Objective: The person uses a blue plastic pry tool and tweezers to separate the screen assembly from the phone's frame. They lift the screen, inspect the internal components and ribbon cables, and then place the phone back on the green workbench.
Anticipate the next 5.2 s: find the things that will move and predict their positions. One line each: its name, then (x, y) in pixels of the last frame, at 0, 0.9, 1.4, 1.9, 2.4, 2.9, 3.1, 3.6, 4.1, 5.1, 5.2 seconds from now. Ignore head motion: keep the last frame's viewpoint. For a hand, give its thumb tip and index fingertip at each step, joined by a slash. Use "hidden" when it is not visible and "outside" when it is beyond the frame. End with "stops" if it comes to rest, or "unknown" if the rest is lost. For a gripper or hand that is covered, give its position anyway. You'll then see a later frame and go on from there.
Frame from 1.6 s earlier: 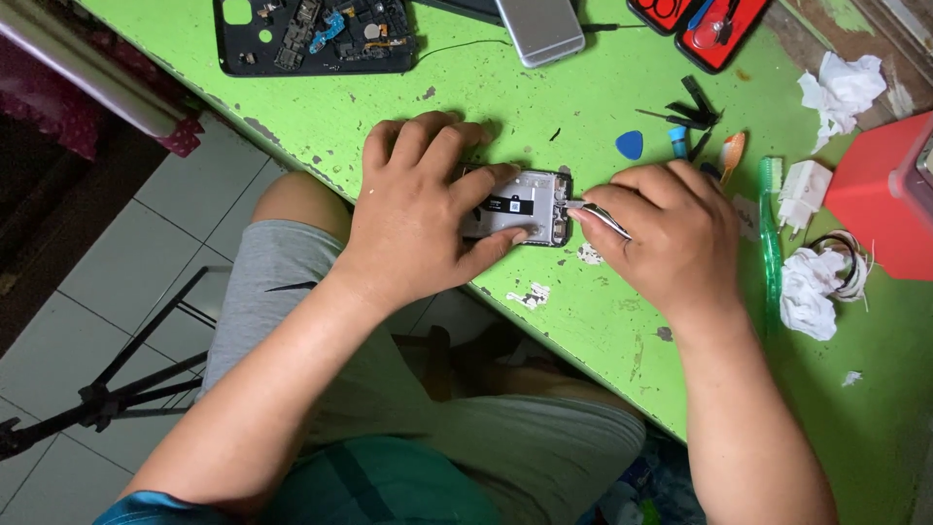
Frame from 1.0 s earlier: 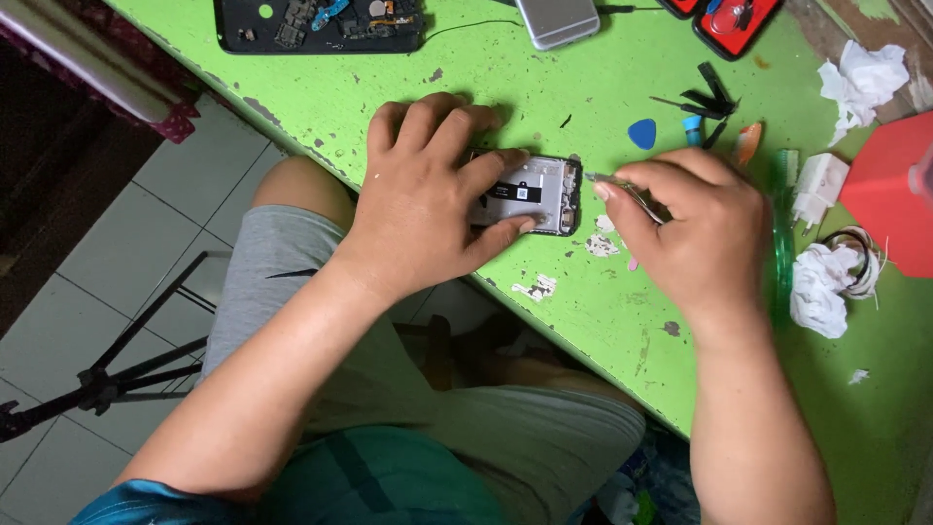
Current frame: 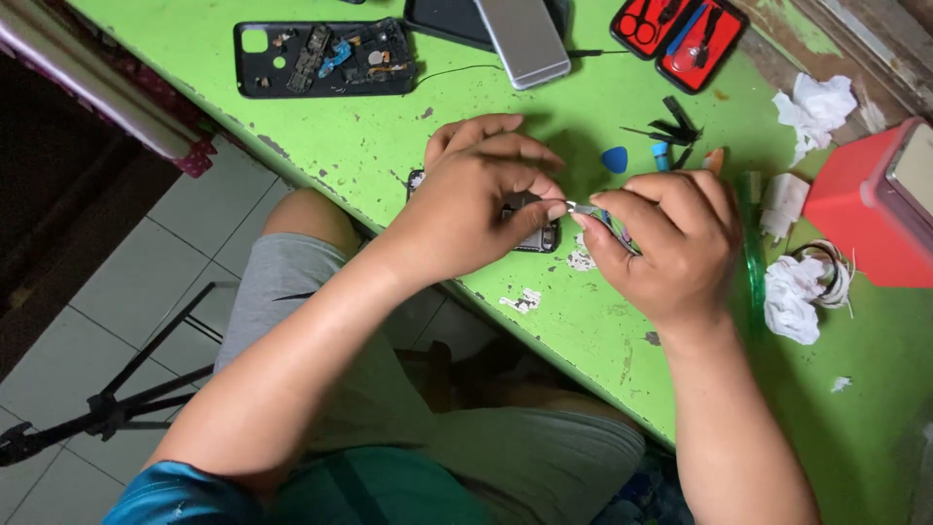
phone screen frame with ribbon cable: (518, 219) (518, 219) (518, 219) (518, 219) (518, 219) (518, 219) (518, 219) (518, 219) (518, 219) (485, 221) (482, 220)
metal nippers: (595, 216) (620, 192) (624, 187) (614, 183) (600, 193) (605, 196) (613, 192) (695, 221) (576, 381) hidden hidden
left hand: (559, 214)/(565, 206) (566, 237)/(586, 232) (493, 155)/(489, 150) (410, 109)/(408, 95) (307, 30)/(300, 29) outside/(409, 1) outside (462, 274)/(469, 240) (539, 336)/(554, 332) (449, 262)/(453, 131) (456, 262)/(457, 138)
right hand: (583, 213)/(598, 201) (611, 196)/(616, 176) (617, 196)/(621, 167) (612, 195)/(615, 167) (593, 201)/(593, 170) (596, 205)/(601, 171) (606, 200)/(612, 166) (653, 219)/(718, 186) (562, 367)/(579, 346) (668, 216)/(688, 201) (662, 215)/(681, 202)

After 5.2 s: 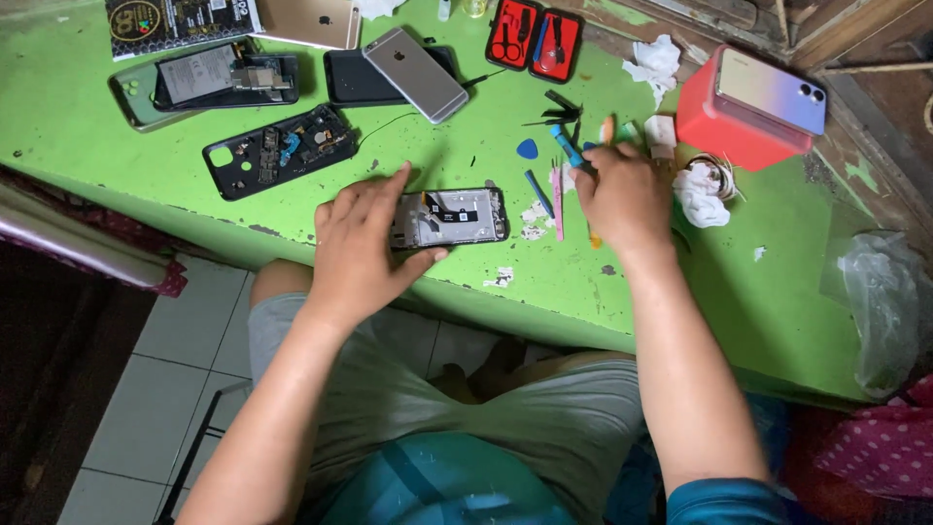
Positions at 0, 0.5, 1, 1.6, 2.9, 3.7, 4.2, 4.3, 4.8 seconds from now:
orange toothbrush: (604, 140) (629, 185) (531, 212) (531, 213) (536, 215) (656, 236) stops
left hand: (437, 260)/(405, 168) (475, 247)/(459, 174) (470, 247)/(452, 164) (471, 248)/(449, 163) (471, 249)/(434, 149) (466, 248)/(453, 163) (468, 243)/(449, 154) stops
right hand: (577, 174)/(587, 159) (612, 173)/(617, 166) (556, 221)/(529, 208) (556, 222)/(530, 209) (559, 223)/(539, 212) (509, 228)/(504, 220) (502, 233)/(502, 218) (503, 234)/(503, 221) (511, 226)/(505, 222)

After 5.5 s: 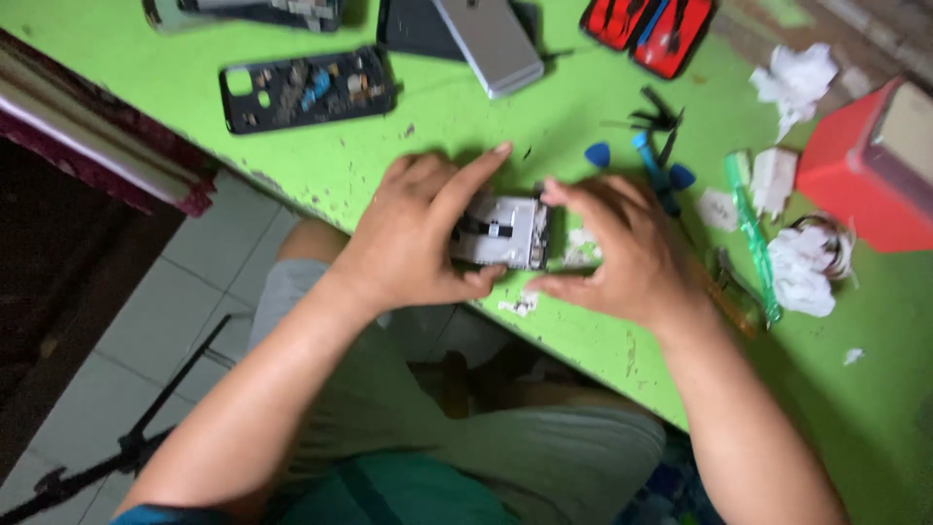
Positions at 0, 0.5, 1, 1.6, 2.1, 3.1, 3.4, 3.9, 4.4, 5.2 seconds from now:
phone screen frame with ribbon cable: (484, 230) (562, 184) (560, 140) (551, 154) (563, 141) (545, 111) (544, 117) (536, 112) (501, 111) (482, 167)
pink tweezers: (601, 195) (601, 195) (601, 195) (601, 195) (601, 195) (601, 195) (601, 195) (601, 195) (601, 195) (638, 159)
left hand: (499, 267)/(504, 151) (554, 234)/(581, 26) (606, 235)/(621, 107) (606, 254)/(569, 79) (599, 261)/(648, 156) (538, 234)/(600, 163) (538, 239)/(595, 164) (532, 230)/(586, 154) (502, 201)/(537, 149) (475, 224)/(487, 169)
right hand: (527, 290)/(551, 192) (623, 219)/(655, 227) (659, 211)/(663, 220) (668, 219)/(665, 227) (663, 244)/(654, 242) (594, 252)/(593, 225) (603, 245)/(583, 234) (597, 250)/(573, 225) (639, 208)/(659, 193) (621, 167)/(621, 158)

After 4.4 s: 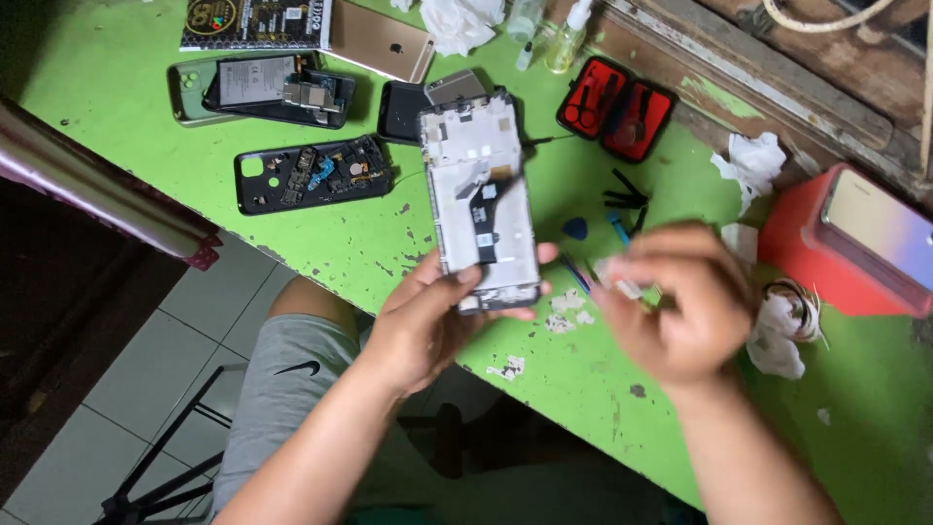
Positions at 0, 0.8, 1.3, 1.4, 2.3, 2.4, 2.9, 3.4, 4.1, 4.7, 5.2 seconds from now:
phone screen frame with ribbon cable: (480, 201) (464, 245) (495, 228) (506, 225) (531, 229) (533, 230) (543, 229) (530, 230) (534, 259) (518, 265) (515, 261)
pink tweezers: (590, 276) (610, 230) (551, 304) (557, 310) (564, 326) (564, 327) (558, 329) (578, 326) (615, 375) (627, 368) (620, 379)
left hand: (480, 280)/(513, 231) (458, 297)/(470, 245) (499, 327)/(495, 219) (510, 327)/(509, 225) (532, 344)/(526, 231) (533, 342)/(528, 229) (541, 337)/(520, 227) (535, 345)/(517, 225) (522, 297)/(547, 242) (525, 311)/(534, 230) (531, 317)/(546, 233)
right hand: (601, 288)/(620, 273) (595, 237)/(594, 229) (547, 310)/(551, 297) (555, 321)/(557, 310) (565, 324)/(561, 323) (567, 324)/(562, 326) (576, 326)/(558, 325) (591, 337)/(592, 317) (597, 348)/(600, 338) (604, 332)/(603, 329) (591, 343)/(595, 337)

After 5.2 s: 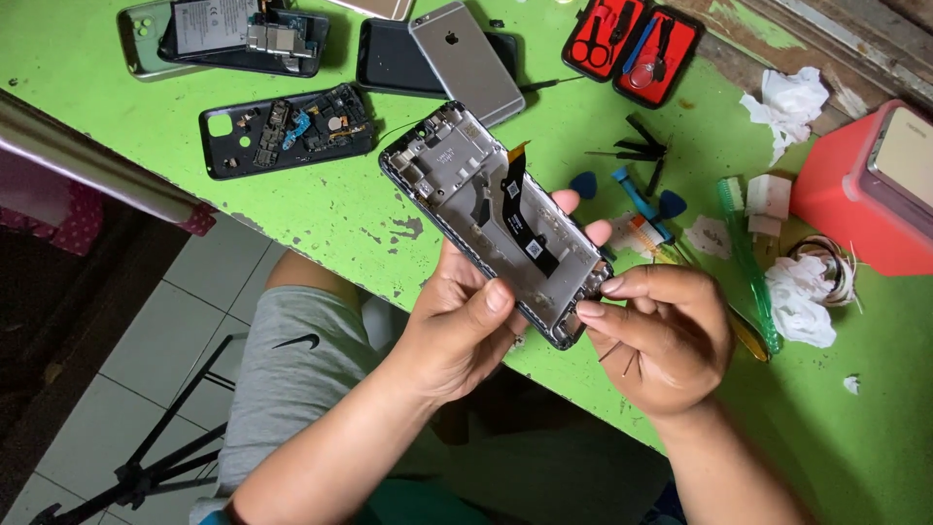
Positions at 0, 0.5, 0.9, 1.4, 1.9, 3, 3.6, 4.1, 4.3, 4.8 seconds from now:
phone screen frame with ribbon cable: (496, 223) (495, 224) (499, 224) (518, 207) (510, 192) (543, 169) (545, 168) (545, 165) (543, 163) (548, 158)
pink tweezers: (620, 354) (608, 363) (605, 377) (589, 339) (574, 305) (550, 268) (543, 267) (539, 263) stops
left hand: (510, 290)/(534, 189) (511, 304)/(520, 174) (507, 314)/(540, 186) (489, 260)/(532, 179) (520, 335)/(491, 180) (510, 273)/(502, 188) (511, 274)/(504, 191) (511, 272)/(504, 189) (508, 267)/(501, 188) (508, 264)/(503, 188)
right hand: (587, 314)/(591, 308) (577, 311)/(590, 310) (597, 335)/(578, 327) (550, 341)/(599, 307) (589, 311)/(587, 296) (550, 281)/(548, 265) (550, 281)/(545, 263) (546, 275)/(544, 258) (542, 275)/(543, 256) (539, 263)/(540, 252)

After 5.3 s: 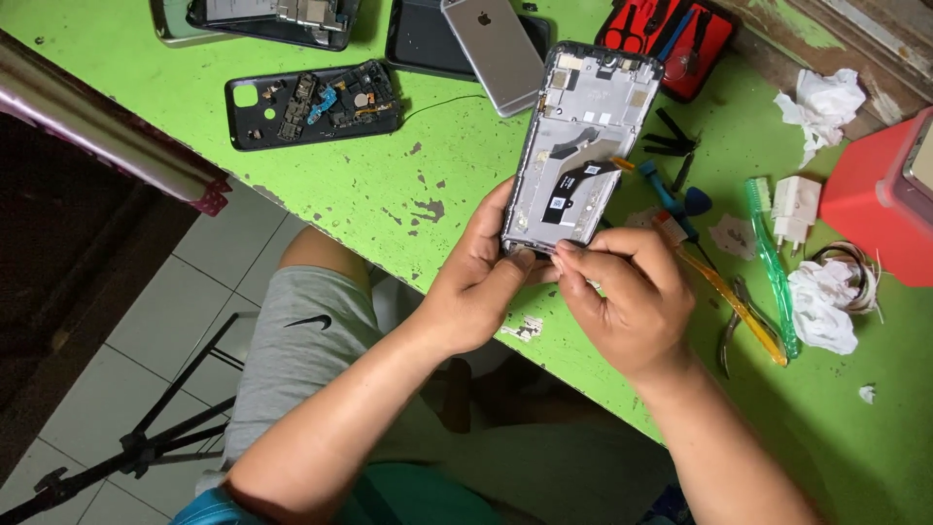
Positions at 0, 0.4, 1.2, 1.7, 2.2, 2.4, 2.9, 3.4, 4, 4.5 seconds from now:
phone screen frame with ribbon cable: (580, 150) (579, 153) (580, 163) (581, 163) (580, 164) (582, 166) (582, 167) (576, 163) (544, 146) (537, 148)
pink tweezers: (558, 252) (561, 253) (582, 260) (568, 264) (567, 264) (567, 265) (574, 266) (701, 223) (701, 212) (673, 204)
left hand: (531, 255)/(531, 180) (533, 256)/(531, 179) (531, 263)/(532, 189) (532, 263)/(535, 189) (529, 266)/(530, 180) (529, 265)/(531, 180) (528, 264)/(533, 181) (533, 263)/(540, 173) (517, 240)/(520, 160) (492, 212)/(522, 156)
right hand: (563, 257)/(566, 249) (569, 254)/(570, 249) (579, 272)/(589, 256) (566, 276)/(572, 264) (575, 257)/(572, 269) (575, 258)/(573, 273) (580, 264)/(579, 277) (685, 209)/(697, 203) (681, 193)/(688, 187) (669, 198)/(667, 178)

